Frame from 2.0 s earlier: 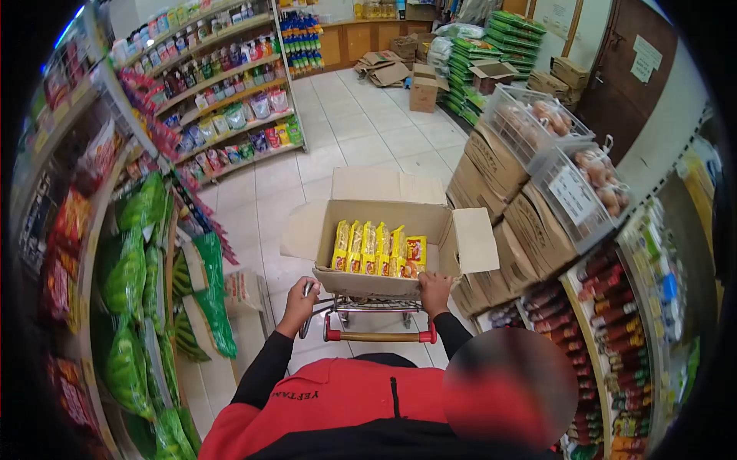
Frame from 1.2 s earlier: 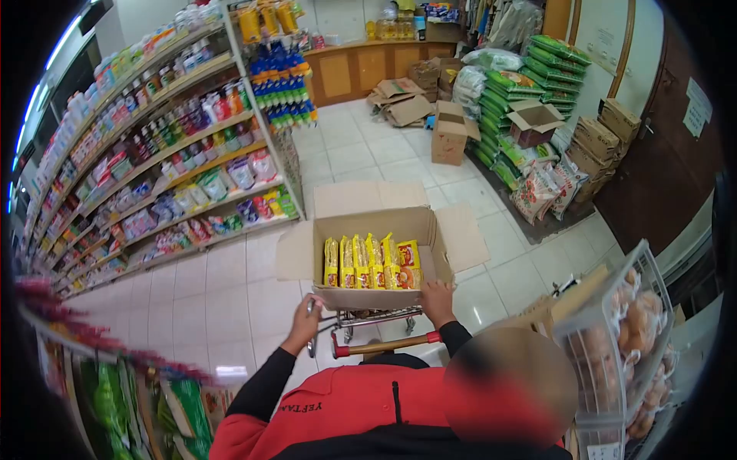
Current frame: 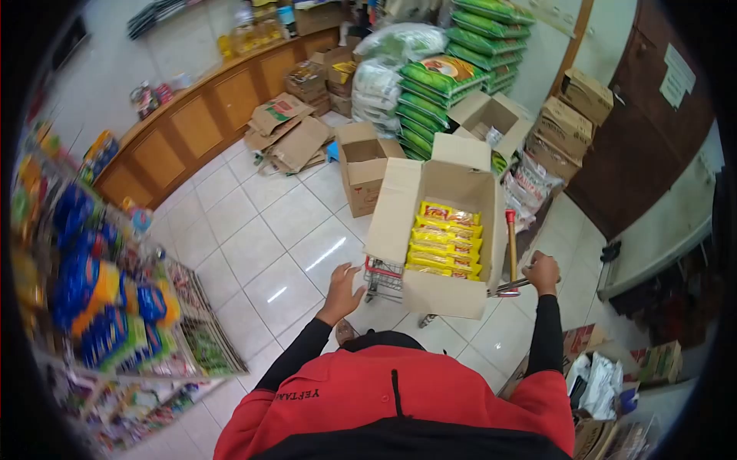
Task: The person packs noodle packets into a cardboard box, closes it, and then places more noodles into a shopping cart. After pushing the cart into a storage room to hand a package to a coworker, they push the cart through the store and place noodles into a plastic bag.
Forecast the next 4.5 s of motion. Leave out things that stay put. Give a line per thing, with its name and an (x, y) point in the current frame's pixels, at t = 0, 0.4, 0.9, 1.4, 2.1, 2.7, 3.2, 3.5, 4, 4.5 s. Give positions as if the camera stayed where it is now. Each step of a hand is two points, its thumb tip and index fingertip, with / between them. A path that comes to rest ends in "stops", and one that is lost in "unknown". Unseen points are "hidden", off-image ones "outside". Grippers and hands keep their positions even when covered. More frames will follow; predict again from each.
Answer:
shopping cart with red handle: (412, 282) (424, 208) (446, 233) stops
3 Ayam cardboard carton: (447, 228) (476, 198) (490, 216) stops
yellow noodle packet: hidden hidden hidden (530, 186) (375, 149) (380, 181) (379, 178) (379, 176) (380, 181) (378, 182)
clear noodle packet with red label: hidden hidden hidden hidden hidden (373, 168) (354, 164) (356, 174) (360, 164) (360, 164)
clear noodle packet with red label: hidden hidden (378, 157) (378, 157) (378, 157) (378, 157) (378, 157) (378, 157) (385, 185) (361, 155)
left hand: (364, 288)/(358, 269) (334, 208)/(333, 195) (360, 149)/(360, 143) (361, 158)/(356, 164) (357, 186)/(356, 188) (376, 176)/(383, 172) (346, 171)/(347, 164) (353, 184)/(349, 176) (390, 185)/(386, 181) (360, 158)/(363, 154)
right hand: (526, 268)/(534, 263) (518, 230)/(530, 215) (501, 232)/(506, 233) (527, 182)/(539, 187) (386, 144)/(383, 147) (383, 178)/(377, 181) (382, 174)/(378, 177) (382, 172)/(378, 176) (383, 178)/(377, 180) (382, 179)/(377, 181)

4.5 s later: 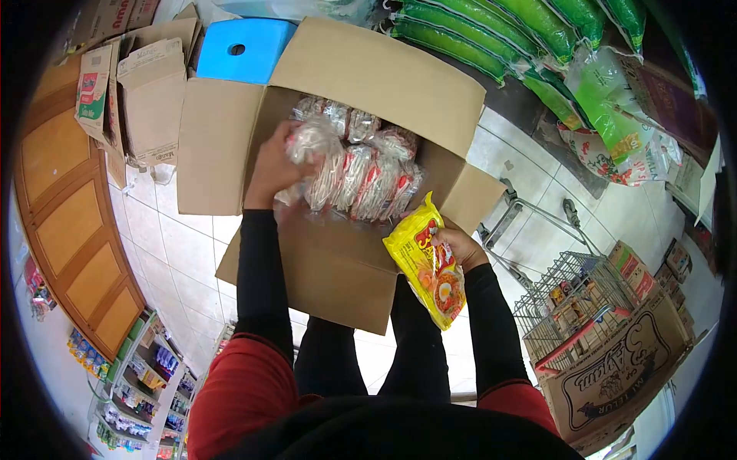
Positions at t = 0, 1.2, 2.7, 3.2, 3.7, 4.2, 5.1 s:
yellow noodle packet: (428, 262) (423, 264) (359, 150) (376, 180) (380, 151) (355, 149) (338, 131)
clear noodle packet with red label: (309, 149) (287, 170) stops
left hand: (315, 166)/(310, 127) (412, 150)/(405, 128) (357, 159)/(357, 144) (353, 176)/(363, 166) (342, 183)/(322, 155) (324, 193)/(305, 172) (360, 262)/(362, 229)
right hand: (433, 240)/(411, 221) (433, 253)/(407, 221) (368, 176)/(388, 134) (396, 225)/(410, 204) (403, 196)/(414, 179) (375, 162)/(403, 153) (492, 410)/(509, 392)

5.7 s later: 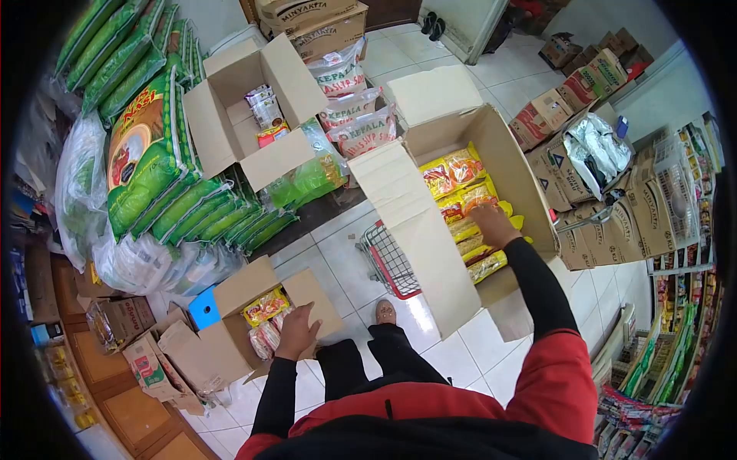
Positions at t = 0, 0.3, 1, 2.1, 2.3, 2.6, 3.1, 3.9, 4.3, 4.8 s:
yellow noodle packet: hidden hidden (496, 224) (239, 347) (248, 365) (255, 319) (253, 312) hidden hidden hidden
yellow noodle packet: hidden hidden (509, 237) (228, 360) (254, 377) (247, 382) (233, 365) (249, 313) stops
left hand: (320, 323)/(312, 305) (338, 326)/(332, 305) (343, 318)/(339, 297) (246, 366)/(255, 342) (259, 378)/(262, 368) (246, 387)/(251, 378) (232, 375)/(238, 364) (237, 369)/(243, 358) (242, 359)/(247, 343) (334, 303)/(340, 291)
right hand: (484, 227)/(472, 210) (493, 269)/(466, 234) (477, 261)/(453, 236) (243, 384)/(228, 333) (247, 379)/(243, 341) (264, 329)/(245, 316) (258, 312)/(247, 307) (257, 313)/(244, 314) (269, 339)/(259, 324) (486, 210)/(485, 190)

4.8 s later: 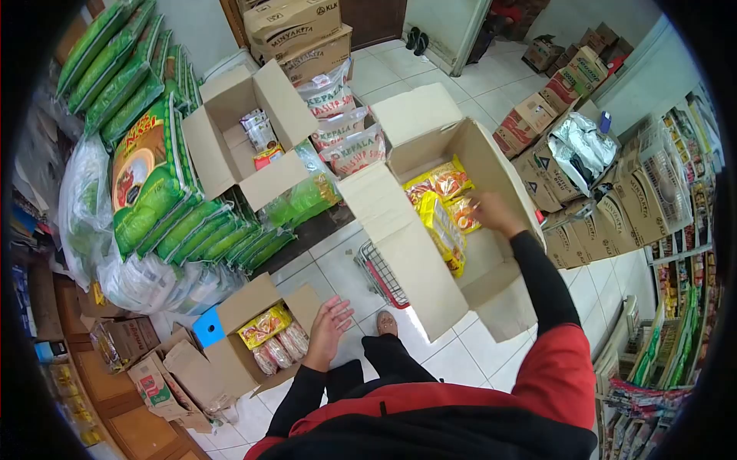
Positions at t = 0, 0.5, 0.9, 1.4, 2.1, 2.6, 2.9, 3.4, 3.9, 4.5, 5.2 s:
pair of yellow noodle packets: (443, 233) (459, 221) (419, 253) (333, 267) (326, 270) (301, 295) (293, 301) (234, 380) (267, 358) (232, 362) hidden
yellow noodle packet: (463, 214) (463, 214) (463, 214) (449, 221) (431, 205) (445, 205) (469, 209) (240, 363) (249, 428) (246, 381) (277, 361)
yellow noodle packet: (439, 182) (439, 182) (439, 182) (439, 182) (446, 172) (444, 180) (393, 185) (206, 384) (236, 412) (224, 385) (232, 385)
left hand: (332, 310)/(338, 299) (365, 276)/(367, 263) (465, 291)/(433, 232) (328, 315)/(341, 256) (302, 302)/(325, 251) (300, 308)/(299, 291) (284, 315)/(283, 296) (231, 393)/(239, 370) (232, 436)/(234, 425) (232, 392)/(233, 386) (231, 391)/(230, 388)
right hand: (470, 215)/(468, 197) (459, 221)/(461, 201) (422, 323)/(425, 238) (446, 232)/(437, 207) (436, 193)/(420, 184) (455, 219)/(453, 191) (457, 246)/(465, 167) (219, 378)/(214, 362) (265, 358)/(257, 349) (238, 384)/(234, 371) (270, 366)/(261, 357)

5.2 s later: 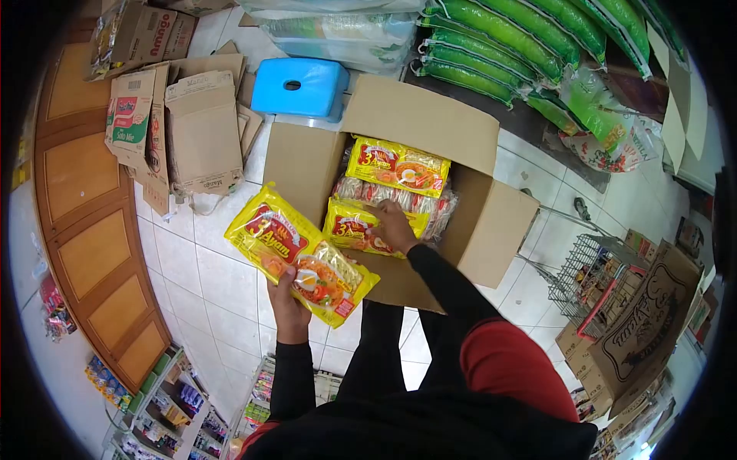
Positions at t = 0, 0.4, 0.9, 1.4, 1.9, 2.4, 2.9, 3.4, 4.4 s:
cardboard box with red print: (397, 193) (397, 193) (397, 193) (420, 206) (412, 185) (407, 202) (409, 197) (409, 199) (355, 270)
yellow noodle packet: (302, 255) (414, 240) (452, 209) (454, 211) hidden hidden hidden hidden hidden
left hand: (293, 268)/(285, 247) (396, 241)/(386, 220) (251, 228)/(261, 224) (350, 301)/(359, 259) (363, 212)/(342, 173) (392, 191)/(373, 170) (363, 204)/(364, 189) (351, 204)/(353, 203) (331, 318)/(326, 286)
right hand: (369, 236)/(366, 211) (423, 251)/(452, 206) (441, 221)/(463, 195) (513, 239)/(521, 233) (466, 197)/(486, 177) (444, 256)/(426, 223) (386, 185)/(382, 183) (406, 192)/(396, 189) (598, 403)/(619, 393)

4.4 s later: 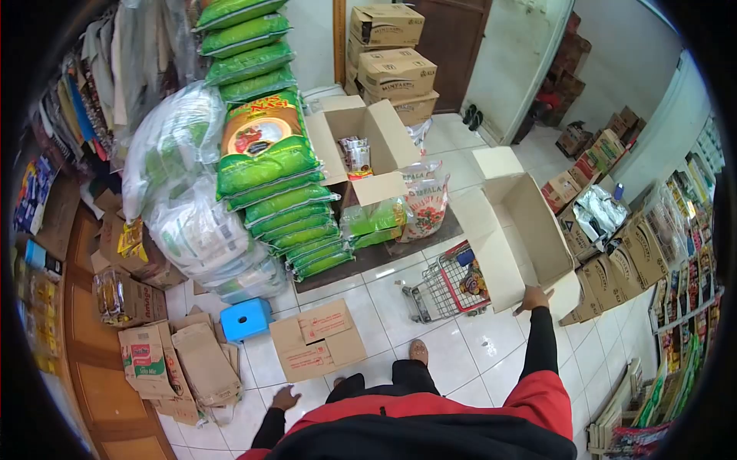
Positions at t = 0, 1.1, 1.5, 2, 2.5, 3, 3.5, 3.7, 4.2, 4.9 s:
3 Ayam cardboard carton: (518, 236) (339, 322) (346, 328) (349, 321) (345, 320) (294, 354) (365, 424) (372, 425) outside outside
strip of packing tape: hidden hidden hidden hidden hidden (262, 382) outside outside (325, 307) (236, 257)
left hand: (302, 395)/(294, 384) (315, 363)/(293, 335) (323, 384)/(303, 337) (324, 378)/(309, 335) (325, 375)/(306, 335) (300, 393)/(282, 368) outside/(332, 445) outside/(360, 459) outside unknown
right hand: (516, 309)/(529, 285) (335, 363)/(334, 353) (368, 382)/(357, 359) (339, 383)/(331, 382) (349, 386)/(347, 380) (288, 403)/(280, 401) outside unknown

